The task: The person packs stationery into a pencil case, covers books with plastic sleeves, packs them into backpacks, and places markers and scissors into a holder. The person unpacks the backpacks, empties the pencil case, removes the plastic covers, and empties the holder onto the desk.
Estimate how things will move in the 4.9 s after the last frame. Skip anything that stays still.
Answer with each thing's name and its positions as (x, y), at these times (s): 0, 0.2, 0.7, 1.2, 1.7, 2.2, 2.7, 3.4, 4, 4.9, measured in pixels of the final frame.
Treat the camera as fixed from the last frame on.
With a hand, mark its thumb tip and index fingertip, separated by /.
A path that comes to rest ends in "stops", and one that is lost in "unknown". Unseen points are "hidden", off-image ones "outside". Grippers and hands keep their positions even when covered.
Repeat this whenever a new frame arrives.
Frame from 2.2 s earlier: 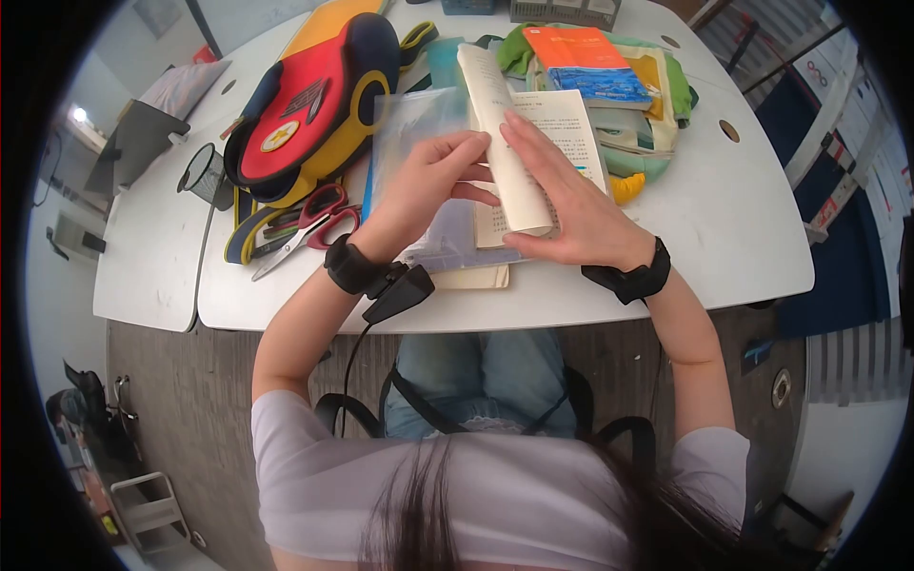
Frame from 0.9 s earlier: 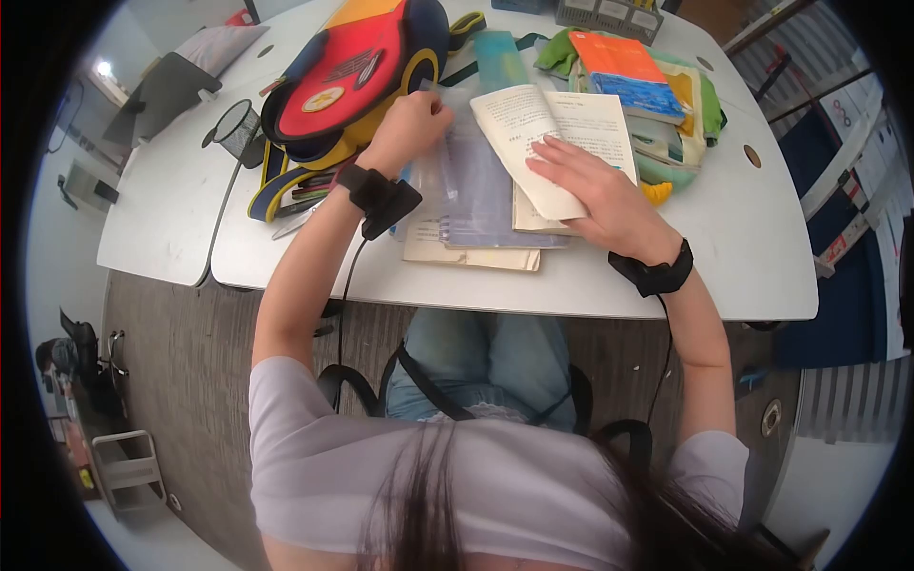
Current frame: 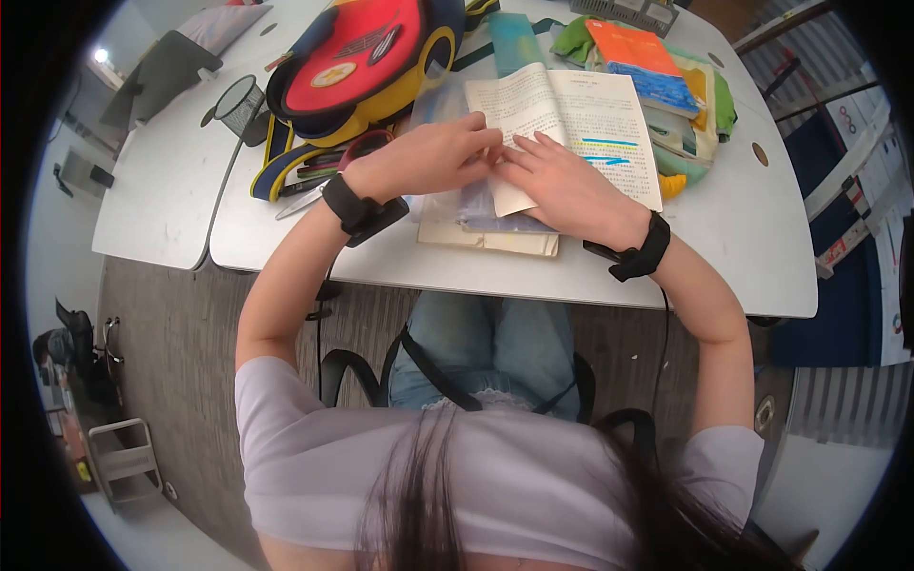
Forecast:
clear plastic book sleeve: (446, 121) (443, 119) (449, 124) (443, 128) (443, 122) (451, 136) (455, 131) (453, 132) (457, 127) (493, 108)
left hand: (478, 166)/(490, 151) (473, 185)/(483, 171) (486, 191)/(492, 185) (475, 204)/(479, 201) (486, 204)/(497, 190) (420, 184)/(409, 124) (432, 188)/(413, 131) (435, 185)/(429, 136) (445, 145)/(473, 131) (455, 42)/(513, 66)
right hand: (521, 205)/(501, 163) (527, 211)/(508, 168) (536, 202)/(522, 183) (522, 189)/(525, 175) (534, 200)/(534, 190) (522, 200)/(506, 170) (520, 200)/(504, 169) (529, 212)/(504, 179) (545, 195)/(524, 144) (572, 138)/(561, 105)

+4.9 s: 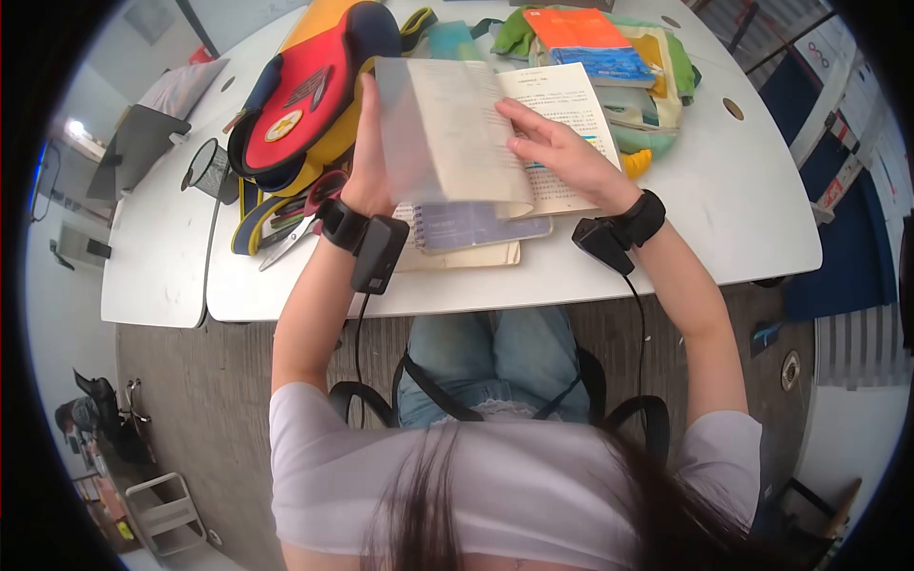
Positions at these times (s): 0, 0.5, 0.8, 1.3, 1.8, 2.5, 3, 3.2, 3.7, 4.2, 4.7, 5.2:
yellowed coverless paperback book: (521, 137) (518, 138) (527, 140) (537, 154) (526, 152) (501, 90) (514, 110) (508, 112) (491, 106) (482, 103) (497, 108) (498, 102)
clear plastic book sleeve: (423, 131) (444, 117) (451, 116) (537, 154) (526, 152) (504, 90) (545, 99) (537, 119) (530, 126) (535, 130) (559, 140) (599, 130)
left hand: (373, 76)/(440, 81) (404, 62)/(469, 66) (425, 65)/(476, 67) (538, 114)/(523, 81) (481, 133)/(469, 118) (443, 66)/(448, 61) (521, 86)/(470, 57) (510, 93)/(479, 61) (486, 93)/(484, 64) unknown
right hand: (512, 140)/(500, 107) (507, 150)/(492, 107) (500, 147)/(481, 118) (575, 109)/(539, 104) (552, 123)/(534, 124) (567, 100)/(548, 86) (544, 140)/(522, 85) (541, 126)/(531, 60) (540, 140)/(531, 62) (558, 130)/(517, 82) (545, 101)/(529, 95) (601, 73)/(571, 74)

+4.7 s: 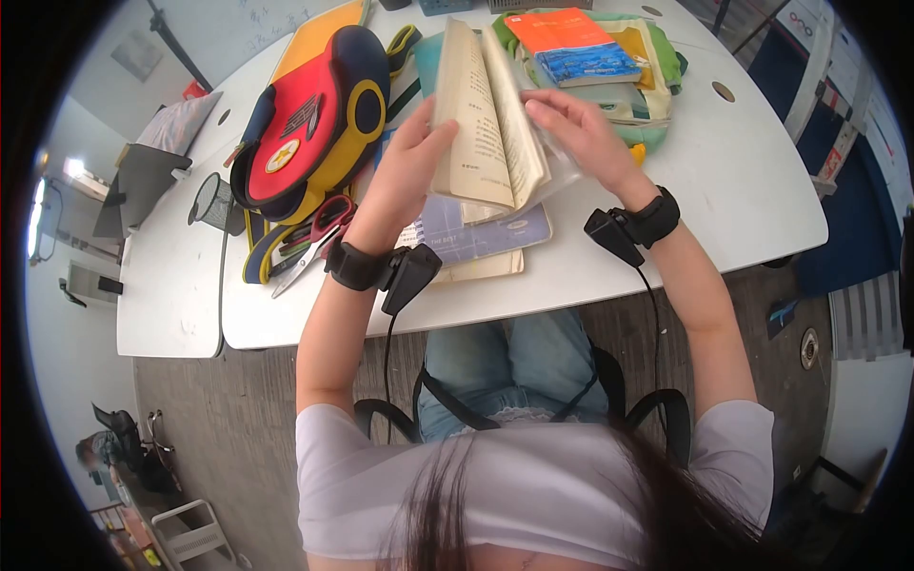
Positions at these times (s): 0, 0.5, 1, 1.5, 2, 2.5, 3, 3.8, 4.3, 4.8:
yellowed coverless paperback book: (486, 120) (486, 114) (463, 128) (440, 139) (450, 133) (461, 138) (476, 135) (479, 137) (487, 138) (486, 133)
clear plastic book sleeve: (550, 146) (589, 131) (551, 130) (569, 137) (578, 108) (579, 157) (588, 113) (590, 104) (599, 133) (594, 115)
left hand: (455, 121)/(456, 97) (377, 126)/(386, 106) (484, 181)/(450, 86) (433, 152)/(442, 86) (453, 178)/(500, 127) (466, 195)/(517, 156) (529, 208)/(552, 151) (541, 195)/(546, 174) (550, 185)/(529, 127) (489, 138)/(483, 103)
right hand: (531, 109)/(516, 103) (583, 74)/(555, 78) (560, 89)/(536, 80) (613, 124)/(612, 107) (525, 156)/(509, 143) (567, 112)/(566, 98) (570, 193)/(576, 180) (571, 186)/(566, 178) (629, 109)/(626, 97) (582, 104)/(560, 103)

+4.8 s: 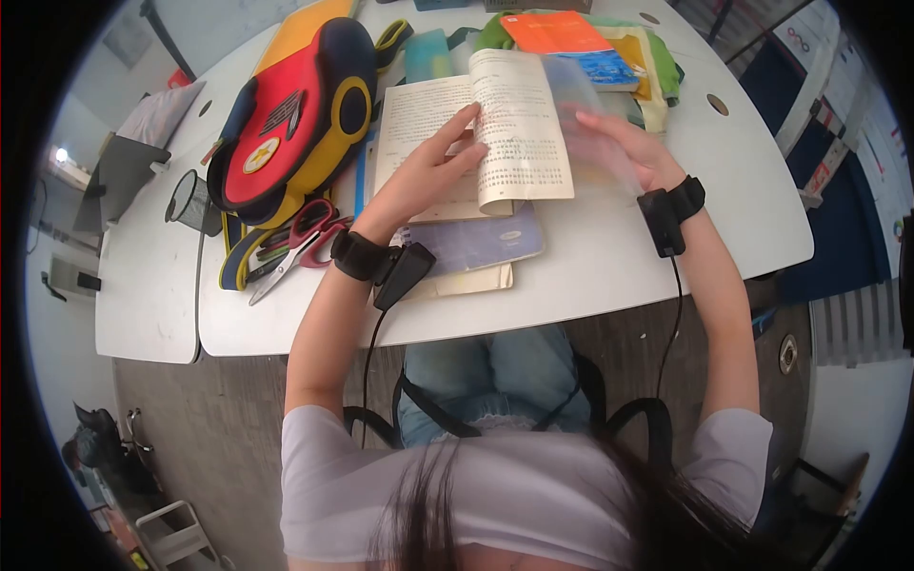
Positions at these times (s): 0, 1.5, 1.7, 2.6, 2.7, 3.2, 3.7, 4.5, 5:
yellowed coverless paperback book: (477, 140) (481, 138) (410, 159) (433, 152) (429, 148) (490, 77) (476, 161) (494, 213) (502, 254)
clear plastic book sleeve: (591, 126) (565, 104) (412, 137) (431, 152) (429, 147) (492, 77) (477, 161) (495, 213) (503, 271)
left hand: (482, 146)/(476, 108) (463, 138)/(473, 118) (365, 97)/(373, 89) (387, 123)/(393, 121) (386, 116)/(407, 120) (460, 132)/(477, 142) (432, 147)/(445, 129) (439, 170)/(414, 116) (449, 199)/(448, 154)
right hand: (581, 114)/(556, 111) (637, 69)/(568, 62) (542, 95)/(472, 95) (499, 170)/(480, 133) (489, 200)/(468, 149) (577, 85)/(554, 69) (558, 84)/(525, 94) (545, 157)/(548, 162) (585, 101)/(563, 54)

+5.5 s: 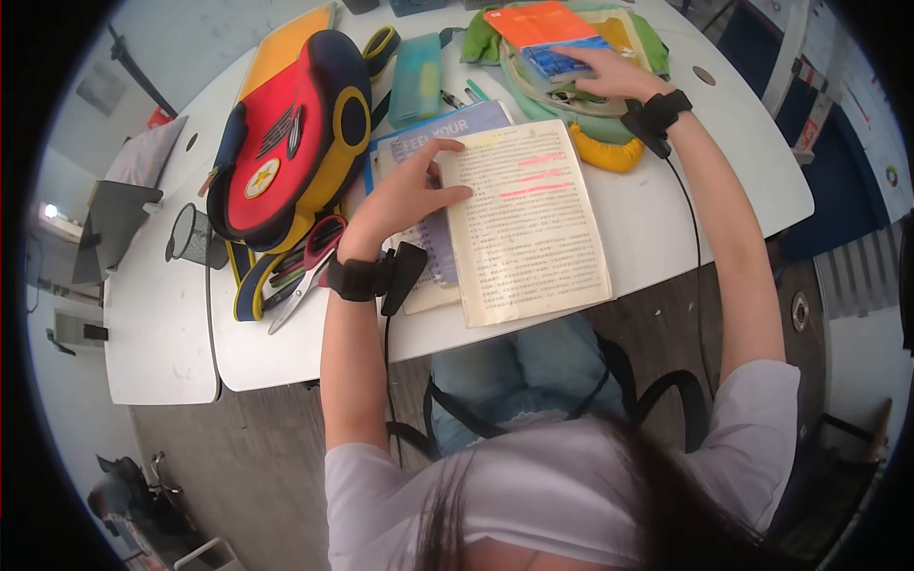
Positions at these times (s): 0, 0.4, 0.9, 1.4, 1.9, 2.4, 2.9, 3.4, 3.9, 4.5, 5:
orange and blue book: (550, 40) (553, 38) (545, 23) (518, 150) (518, 145) (536, 138) (571, 114) (652, 71) (631, 88) (577, 118) (580, 119)
clear plastic book sleeve: (557, 86) (559, 87) (555, 47) (511, 238) (519, 230) (530, 222) (460, 163) (613, 165) (518, 116) (438, 151) (471, 143)
left hand: (467, 196)/(459, 153) (468, 192)/(461, 153) (451, 161)/(445, 146) (446, 155)/(436, 148) (441, 156)/(431, 151) (446, 153)/(432, 156) (376, 118)/(385, 123) (525, 56)/(518, 72) (408, 72)/(440, 72) (368, 143)/(363, 131) (412, 165)/(388, 120)
right hand: (586, 91)/(557, 46) (577, 71)/(552, 48) (593, 42)/(583, 20) (549, 132)/(555, 114) (563, 120)/(565, 115) (570, 117)/(556, 111) (611, 78)/(596, 83) (684, 54)/(668, 54) (673, 49)/(648, 46) (614, 74)/(598, 69) (613, 83)/(603, 65)

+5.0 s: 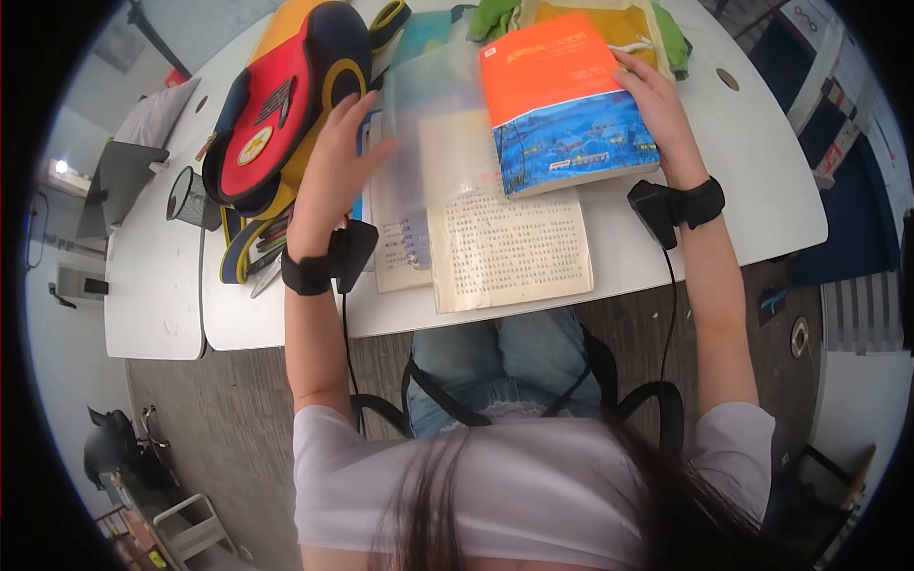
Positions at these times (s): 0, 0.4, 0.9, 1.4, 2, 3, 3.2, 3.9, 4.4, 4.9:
orange and blue book: (566, 106) (560, 113) (525, 116) (506, 113) (486, 112) (517, 108) (523, 105) (489, 110) (509, 109) (520, 105)
clear plastic book sleeve: (434, 126) (428, 127) (432, 123) (409, 134) (378, 121) (384, 112) (384, 110) (403, 130) (420, 125) (415, 106)
left hand: (390, 143)/(372, 97) (458, 151)/(430, 98) (392, 119)/(384, 123) (397, 116)/(387, 122) (423, 154)/(412, 150) (424, 184)/(423, 177) (429, 186)/(428, 178) (389, 131)/(374, 102) (381, 139)/(349, 106) (351, 87)/(410, 88)
right hand: (614, 71)/(607, 53) (595, 99)/(599, 68) (544, 152)/(529, 56) (500, 169)/(461, 142) (501, 174)/(462, 147) (516, 158)/(498, 127) (514, 158)/(499, 126) (486, 178)/(470, 137) (508, 101)/(509, 63) (520, 99)/(513, 62)

